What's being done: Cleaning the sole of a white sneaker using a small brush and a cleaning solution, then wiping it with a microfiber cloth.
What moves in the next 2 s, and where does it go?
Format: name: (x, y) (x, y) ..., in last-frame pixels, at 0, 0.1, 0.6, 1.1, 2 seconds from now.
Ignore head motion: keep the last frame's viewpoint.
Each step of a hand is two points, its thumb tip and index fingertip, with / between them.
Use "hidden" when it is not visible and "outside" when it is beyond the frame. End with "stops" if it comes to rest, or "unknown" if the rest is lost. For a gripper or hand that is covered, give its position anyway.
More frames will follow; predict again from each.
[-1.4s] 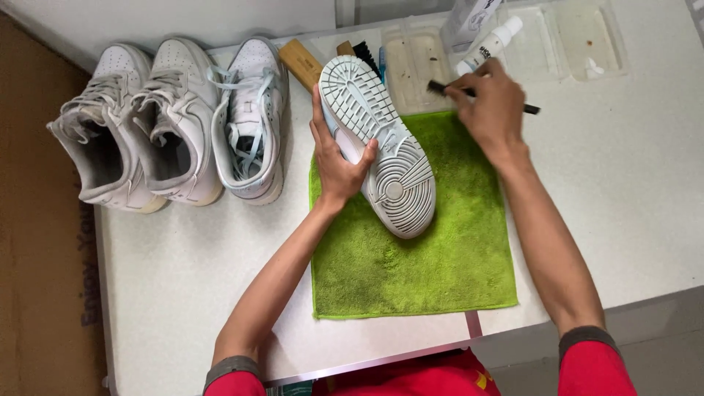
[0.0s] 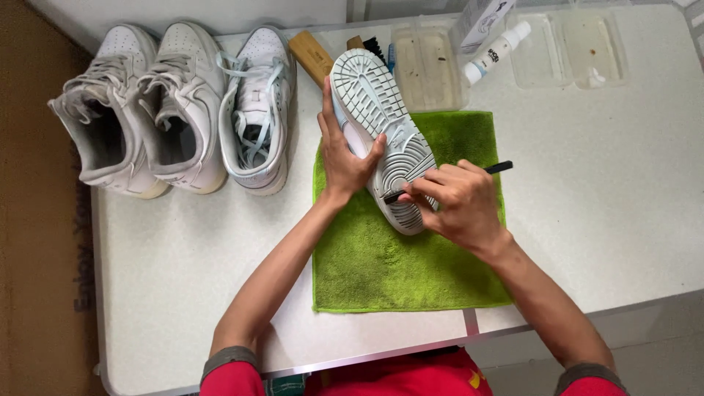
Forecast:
right hand: (401, 191)/(417, 199) (407, 201)/(422, 207) (412, 201)/(428, 206) (403, 198)/(417, 203) (406, 202)/(416, 206)

